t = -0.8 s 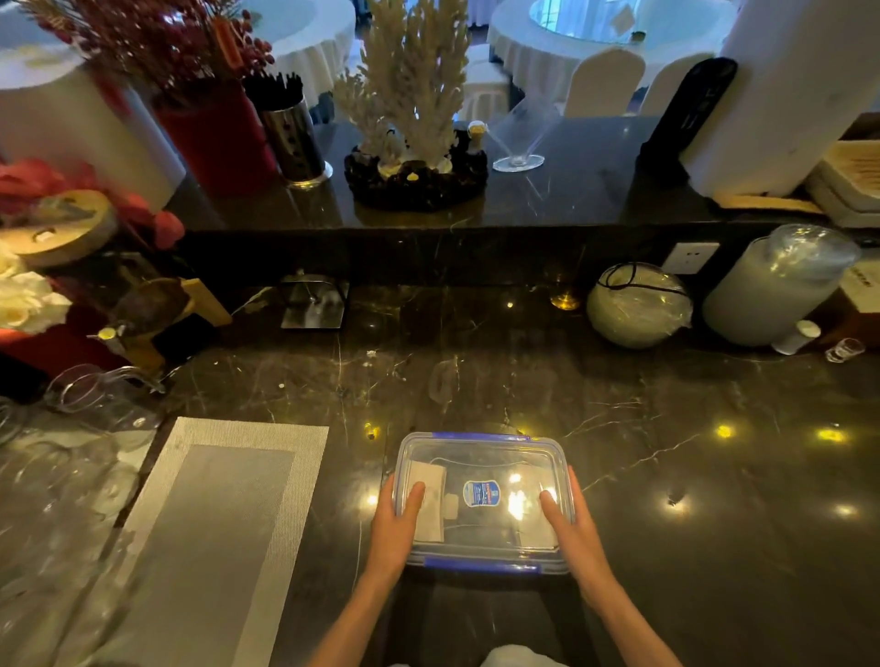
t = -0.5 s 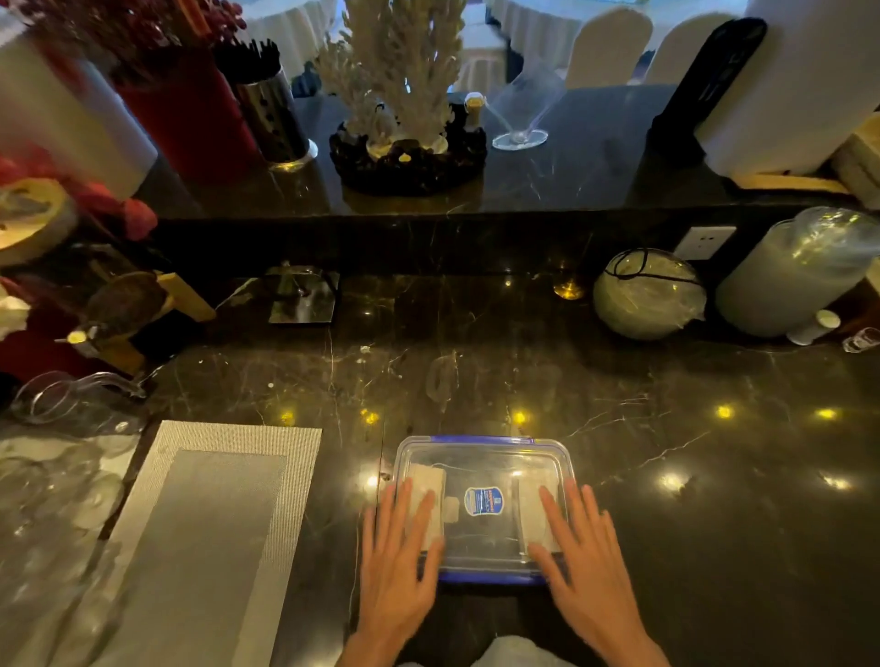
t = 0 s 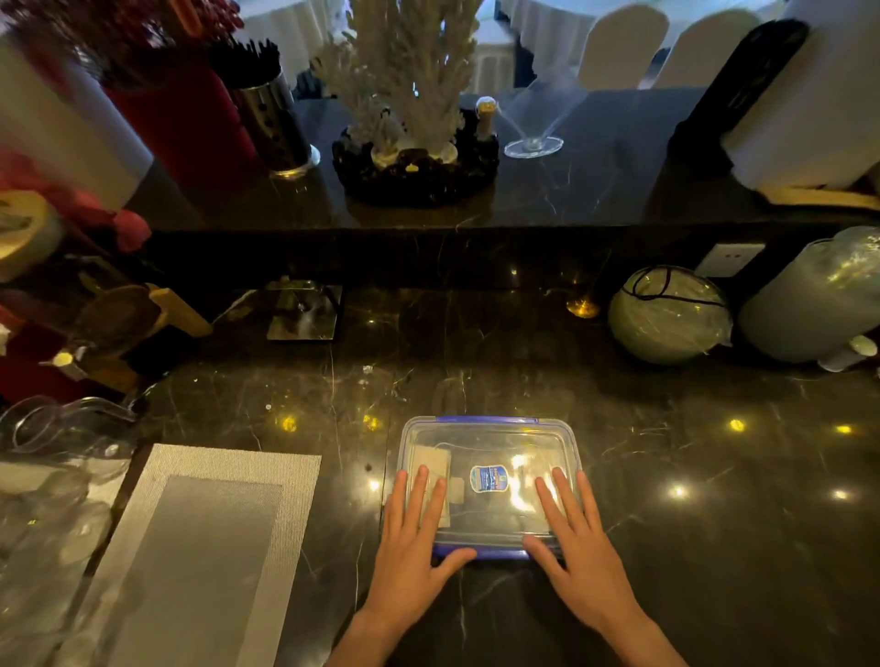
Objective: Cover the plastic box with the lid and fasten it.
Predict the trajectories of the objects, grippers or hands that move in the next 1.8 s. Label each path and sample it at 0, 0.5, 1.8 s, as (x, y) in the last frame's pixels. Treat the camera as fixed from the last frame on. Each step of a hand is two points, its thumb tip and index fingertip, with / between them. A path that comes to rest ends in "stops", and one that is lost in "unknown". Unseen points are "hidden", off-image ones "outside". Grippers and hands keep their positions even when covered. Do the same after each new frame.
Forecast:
clear plastic box with blue-clipped lid: (490, 487) (485, 369) (483, 318)
left hand: (473, 547)/(435, 477) (474, 417)/(442, 359) (469, 359)/(447, 304)
right hand: (527, 537)/(547, 474) (517, 400)/(531, 357) (516, 340)/(527, 307)

